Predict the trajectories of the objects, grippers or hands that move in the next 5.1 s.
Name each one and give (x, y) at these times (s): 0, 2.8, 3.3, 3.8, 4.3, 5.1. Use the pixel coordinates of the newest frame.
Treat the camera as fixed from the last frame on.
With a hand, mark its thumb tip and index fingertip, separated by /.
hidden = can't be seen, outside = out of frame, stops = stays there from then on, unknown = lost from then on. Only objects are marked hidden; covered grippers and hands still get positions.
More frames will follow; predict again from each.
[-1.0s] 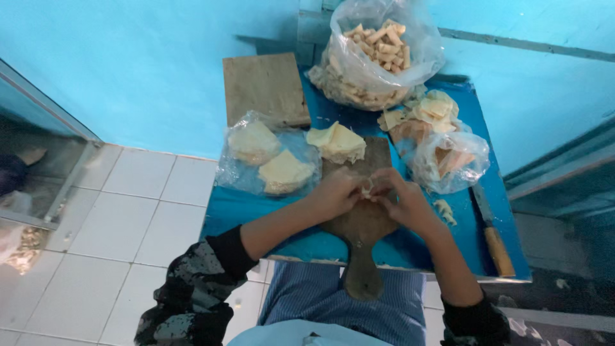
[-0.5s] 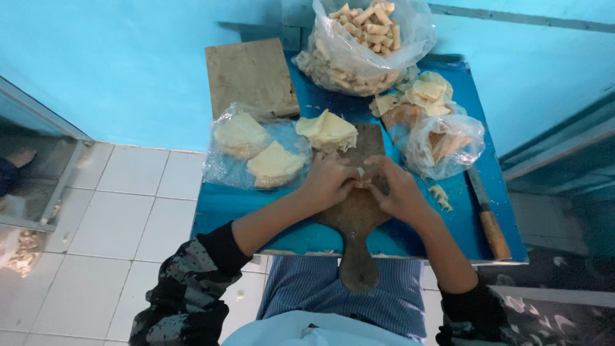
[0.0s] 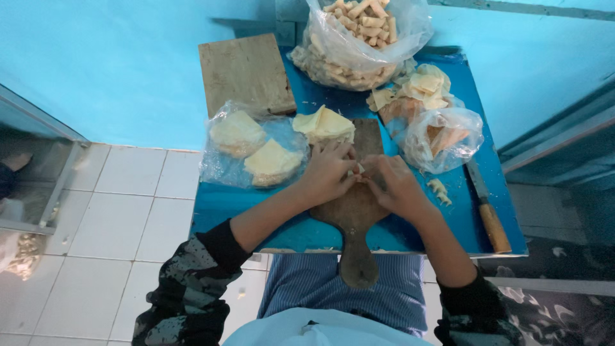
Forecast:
small rolled spring roll: (358, 172) (359, 155) (362, 156) hidden hidden hidden
pale pastry wrapper sheet: hidden hidden hidden (310, 121) (312, 103) (352, 137)
left hand: (354, 181)/(353, 176) outside outside/(536, 343) (320, 123)/(310, 106) (304, 102)/(300, 99) (358, 151)/(350, 136)
right hand: (369, 182)/(368, 160) (369, 162)/(368, 143) (371, 162)/(369, 142) (398, 77)/(400, 49) (373, 138)/(375, 115) (357, 163)/(374, 119)

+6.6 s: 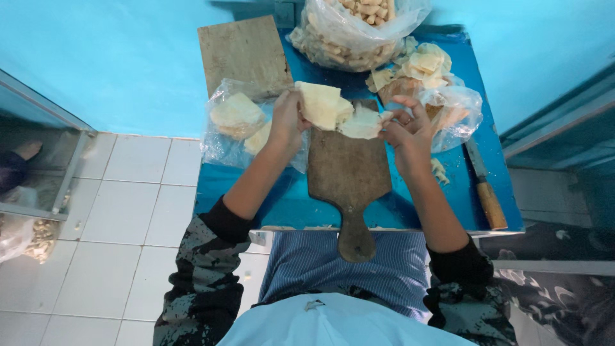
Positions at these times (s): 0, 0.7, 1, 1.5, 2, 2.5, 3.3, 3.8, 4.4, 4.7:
thin translucent pastry wrapper: (362, 123) (339, 178) stops
pale pastry wrapper sheet: hidden hidden hidden hidden hidden (388, 126) (355, 132) (376, 131) (358, 126) (356, 142)
pale pastry wrapper sheet: (317, 104) (336, 108) (358, 135) (334, 110) hidden hidden hidden hidden (299, 126) (299, 126)
left hand: (299, 91)/(305, 91) (320, 101)/(322, 100) (353, 134)/(355, 132) (314, 99)/(319, 99) (361, 137)/(355, 128) (318, 101)/(311, 105) (331, 111)/(323, 109) (317, 125)/(304, 103) (346, 134)/(347, 111) (348, 146)/(349, 119)
right hand: (385, 125)/(395, 99) (361, 139)/(375, 114) (359, 137)/(374, 110) (398, 116)/(414, 97) (373, 131)/(386, 102) (391, 118)/(410, 96) (374, 128)/(390, 106) (381, 126)/(394, 102) (374, 126)/(382, 109) (370, 143)/(375, 117)

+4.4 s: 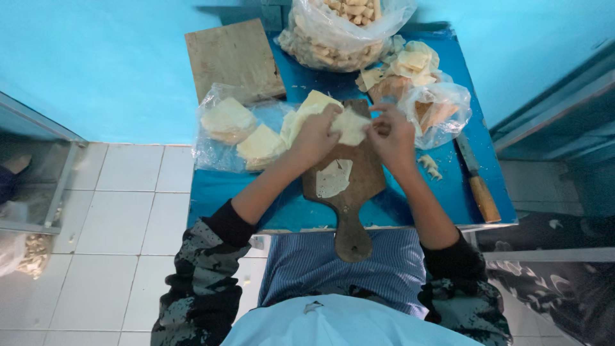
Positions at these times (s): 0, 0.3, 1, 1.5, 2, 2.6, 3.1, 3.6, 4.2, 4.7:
thin translucent pastry wrapper: (333, 179) (333, 179) (341, 159) (347, 150) (347, 163) stops
pale pastry wrapper sheet: (350, 126) (349, 141) (343, 143) (348, 139) (347, 147) (345, 142) stops
pale pastry wrapper sheet: hidden hidden hidden hidden hidden hidden (308, 126) (320, 133) (339, 144) (348, 145)
left hand: (339, 134)/(339, 111) (342, 146)/(341, 119) (336, 122)/(341, 147) (338, 127)/(340, 120) (334, 154)/(339, 134) (307, 123)/(299, 109) (312, 142)/(299, 121) (309, 131)/(306, 130) (334, 127)/(335, 127) (326, 136)/(330, 133)
right hand: (367, 125)/(373, 108) (363, 142)/(367, 116) (353, 152)/(349, 129) (361, 139)/(365, 111) (359, 155)/(358, 125) (365, 136)/(366, 117) (359, 135)/(361, 121) (355, 135)/(358, 124) (353, 138)/(357, 103) (362, 141)/(364, 117)

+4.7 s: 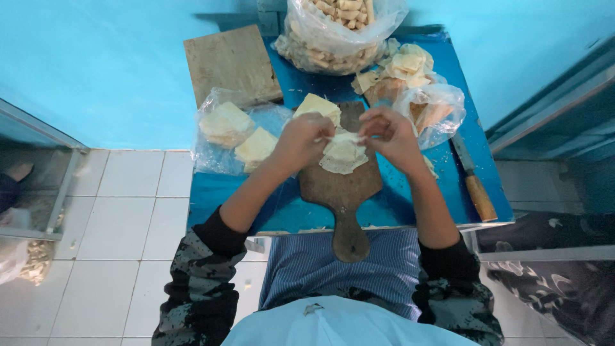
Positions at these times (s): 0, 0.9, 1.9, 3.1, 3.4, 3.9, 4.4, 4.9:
pale pastry wrapper sheet: (344, 147) (341, 160) stops
pale pastry wrapper sheet: hidden (303, 131) (351, 141) (343, 176) stops
pale pastry wrapper sheet: (288, 133) (288, 133) (288, 133) (302, 146) (304, 140) (345, 148) (346, 180) (348, 187)
left hand: (324, 138)/(328, 136) (309, 121)/(303, 107) (347, 146)/(346, 145) (296, 140)/(292, 117) (297, 127)/(293, 122) (343, 143)/(340, 123) (337, 192)/(337, 163) (336, 199)/(334, 168)
right hand: (360, 144)/(361, 120) (369, 150)/(360, 140) (363, 139)/(365, 110) (349, 168)/(356, 147) (347, 151)/(355, 138) (356, 148)/(360, 113) (356, 190)/(342, 152) (357, 196)/(346, 152)

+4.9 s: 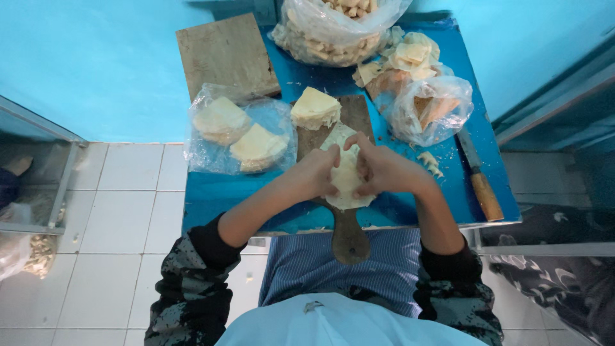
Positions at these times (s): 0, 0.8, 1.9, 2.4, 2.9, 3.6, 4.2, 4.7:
left hand: (336, 195)/(334, 163) (341, 153)/(325, 143) (347, 181)/(335, 155) stops
right hand: (358, 192)/(347, 147) (431, 170)/(421, 157) (377, 179)/(360, 159) (376, 177)/(358, 157) (375, 165)/(352, 145) (376, 162)/(352, 134) (378, 139)/(351, 120) (376, 145)/(350, 126)

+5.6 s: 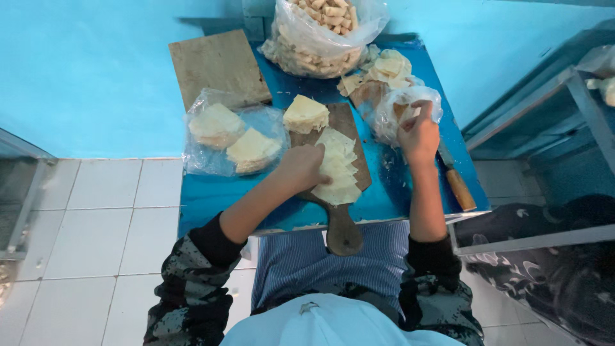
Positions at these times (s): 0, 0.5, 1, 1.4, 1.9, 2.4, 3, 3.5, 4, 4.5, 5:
white plastic spoon: hidden hidden (405, 112) (380, 169) (349, 187) (383, 170) hidden hidden hidden hidden hidden
left hand: (329, 183)/(316, 159) (327, 181)/(314, 158) (327, 173)/(314, 151) (321, 201)/(312, 187) (316, 192)/(311, 186) (322, 188)/(315, 186) (333, 196)/(332, 190) (336, 197)/(334, 193) (336, 197)/(336, 182) (334, 209)/(334, 196) (333, 212)/(335, 206)
right hand: (403, 126)/(416, 105) (390, 115)/(407, 86) (433, 118)/(463, 103) (410, 170)/(439, 148) (380, 196)/(405, 183) (408, 186)/(439, 179) (363, 194)/(385, 171) (349, 199)/(372, 174) (343, 198)/(355, 175) (349, 199)/(352, 175) (348, 209)/(355, 196)

